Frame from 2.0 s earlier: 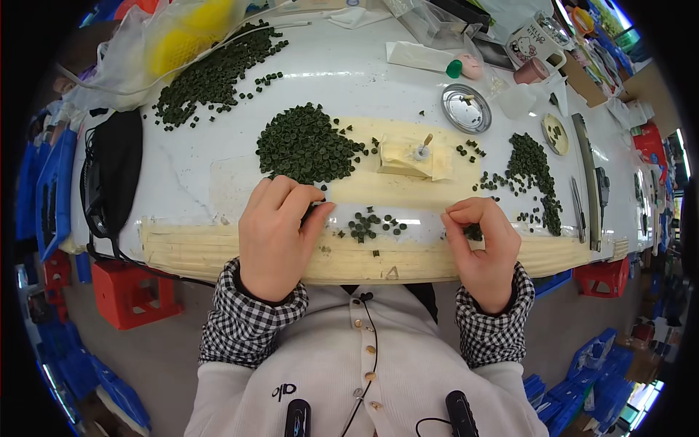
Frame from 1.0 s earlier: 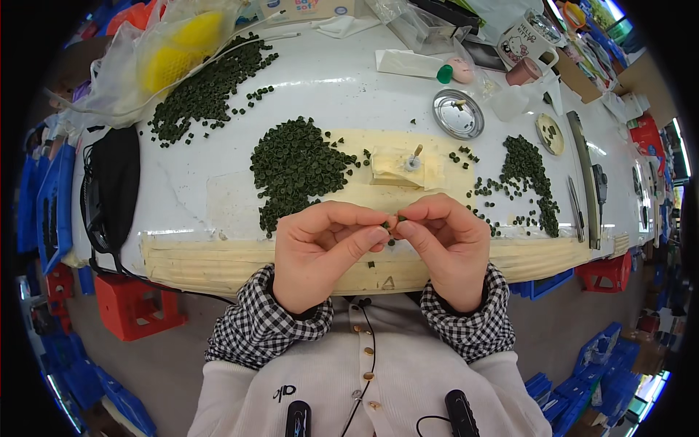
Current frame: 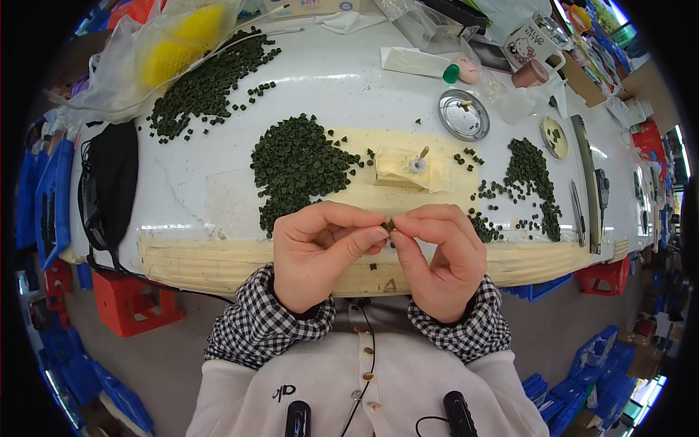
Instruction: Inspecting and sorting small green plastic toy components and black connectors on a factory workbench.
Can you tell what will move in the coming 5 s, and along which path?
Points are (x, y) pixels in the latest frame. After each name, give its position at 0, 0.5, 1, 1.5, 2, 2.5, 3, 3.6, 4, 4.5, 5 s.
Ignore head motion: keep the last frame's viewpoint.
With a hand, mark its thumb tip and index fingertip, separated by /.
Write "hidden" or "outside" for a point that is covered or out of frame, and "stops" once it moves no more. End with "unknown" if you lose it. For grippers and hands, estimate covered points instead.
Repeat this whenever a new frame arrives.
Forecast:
thin glue applicator stick: (424, 154) (424, 154) (424, 154) (424, 154) (424, 154) (424, 154) (447, 184) (402, 215) (433, 152) (420, 154) (420, 154)
small dark green plastic piece: (387, 225) (381, 222) (381, 221) (382, 222) (382, 225) (381, 217) (382, 217) (383, 219) (381, 219) (374, 212) (376, 214)
left hand: (372, 239)/(376, 218) (372, 233)/(371, 212) (370, 235)/(372, 213) (368, 234)/(376, 216) (370, 238)/(377, 220) (369, 233)/(371, 212) (371, 231)/(372, 212) (371, 233)/(374, 215) (368, 231)/(371, 214) (360, 226)/(365, 206) (363, 226)/(369, 209)
right hand: (394, 234)/(399, 220) (392, 240)/(388, 217) (391, 242)/(388, 217) (393, 245)/(388, 219) (394, 247)/(387, 223) (450, 163)/(456, 141) (460, 181)/(473, 166) (402, 211)/(411, 198) (443, 146)/(452, 143) (402, 237)/(391, 206) (392, 242)/(381, 208)

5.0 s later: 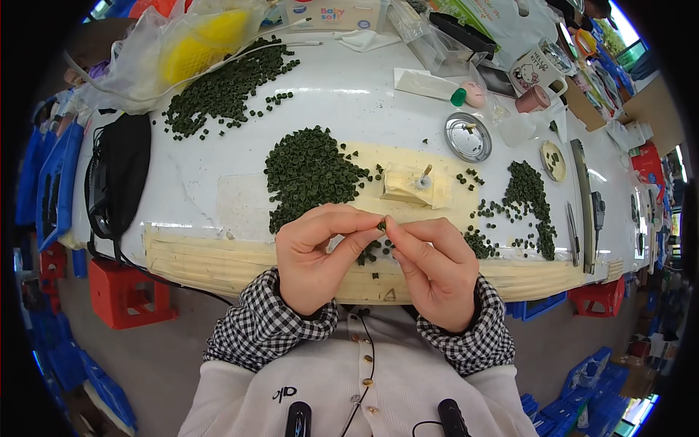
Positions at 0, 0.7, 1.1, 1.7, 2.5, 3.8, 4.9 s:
small dark green plastic piece: (382, 225) (385, 231) (386, 232) (356, 246) hidden hidden hidden
left hand: (369, 236)/(376, 220) (372, 241)/(378, 224) (372, 242)/(378, 225) (337, 258)/(347, 245) (319, 233)/(314, 225) (368, 243)/(377, 226) (371, 246)/(373, 228)
right hand: (395, 252)/(388, 220) (401, 255)/(391, 224) (410, 252)/(404, 220) (446, 258)/(450, 250) (436, 253)/(435, 240) (405, 253)/(404, 231) (389, 254)/(389, 217)

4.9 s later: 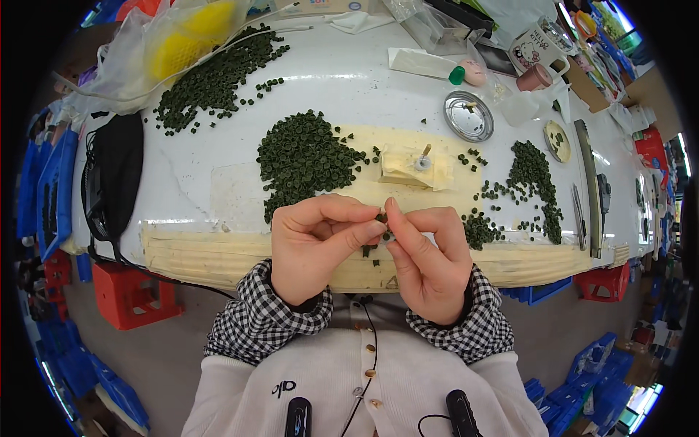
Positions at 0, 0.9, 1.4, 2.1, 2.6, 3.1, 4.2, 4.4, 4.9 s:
thin glue applicator stick: (426, 151) (426, 151) (426, 151) (426, 151) (454, 184) (412, 201) (420, 155) stops
small dark green plastic piece: (381, 217) (380, 217) (381, 218) (380, 202) (385, 205) (390, 212) (383, 207) (383, 208) (386, 214)
left hand: (369, 233)/(371, 214) (366, 229)/(368, 209) (370, 230)/(375, 212) (367, 215)/(370, 197) (371, 218)/(375, 200) (376, 221)/(381, 206) (369, 218)/(373, 199) (368, 219)/(375, 201) (367, 223)/(380, 206)
right hand: (388, 240)/(387, 202) (391, 249)/(386, 214) (388, 252)/(384, 216) (451, 152)/(457, 132) (471, 172)/(479, 161) (428, 191)/(424, 179) (407, 238)/(399, 200) (398, 241)/(389, 204) (399, 244)/(389, 211)

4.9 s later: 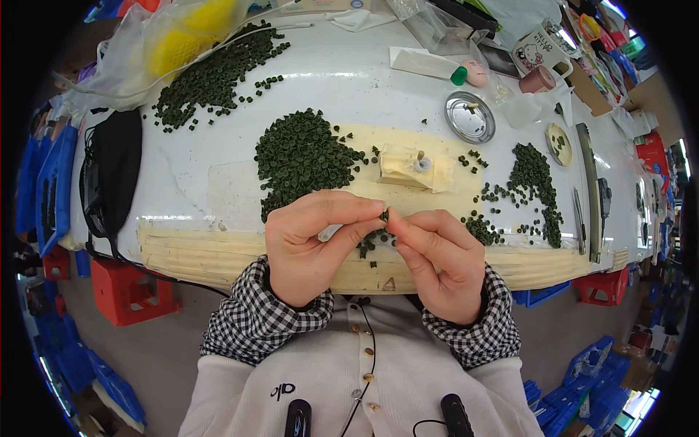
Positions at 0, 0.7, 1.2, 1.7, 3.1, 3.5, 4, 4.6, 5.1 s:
small dark green plastic piece: (384, 215) (384, 216) (386, 214) (345, 238) hidden hidden hidden hidden hidden
small dark green plastic connector: hidden hidden hidden hidden (407, 235) (393, 225) (386, 228) hidden hidden
left hand: (366, 224)/(379, 208) (366, 224)/(376, 208) (367, 225)/(376, 209) (331, 243)/(335, 232) (365, 227)/(377, 208) (371, 231)/(378, 215) (365, 228)/(371, 214) (360, 228)/(366, 207) (363, 227)/(371, 208)
right hand: (397, 246)/(387, 213) (398, 248)/(391, 210) (401, 249)/(395, 214) (459, 246)/(464, 238) (405, 245)/(407, 224) (394, 232)/(396, 213) (385, 242)/(387, 210) (384, 246)/(380, 206) (389, 251)/(383, 216)

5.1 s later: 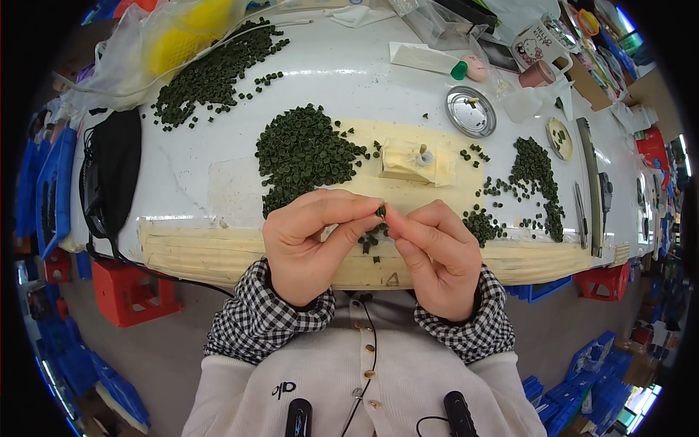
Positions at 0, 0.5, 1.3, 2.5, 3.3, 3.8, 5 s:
thin glue applicator stick: (423, 150) (423, 150) (438, 147) (436, 147) (438, 158) stops
left hand: (365, 222)/(373, 203) (372, 226)/(377, 206) (367, 222)/(373, 205) (373, 225)/(376, 205) (365, 222)/(371, 202) (366, 221)/(374, 202) (312, 201)/(310, 193)
right hand: (392, 246)/(386, 210) (396, 247)/(392, 211) (454, 145)/(461, 137) (443, 137)/(454, 136) (406, 235)/(391, 206) (398, 240)/(391, 211) (466, 210)/(474, 209)

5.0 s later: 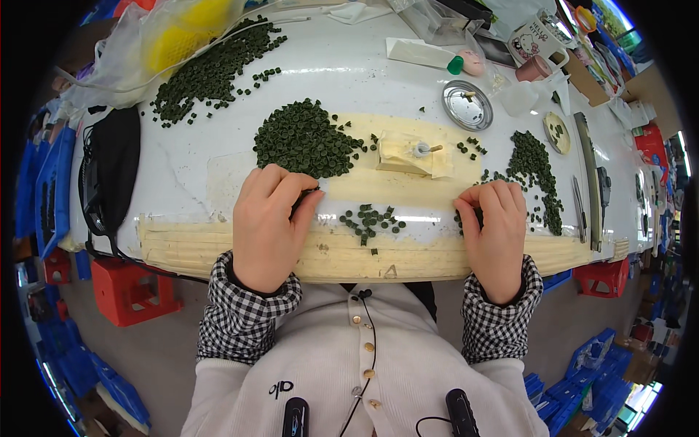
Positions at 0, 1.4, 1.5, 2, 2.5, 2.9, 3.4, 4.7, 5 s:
left hand: (310, 195)/(308, 186) (373, 217)/(379, 194) (375, 217)/(379, 197) (375, 216)/(382, 201) (364, 206)/(375, 190) (368, 212)/(371, 189) (370, 215)/(376, 197) stops
right hand: (464, 203)/(472, 202) (405, 213)/(406, 199) (401, 218)/(406, 203) (396, 215)/(402, 205) (389, 223)/(383, 200) unknown

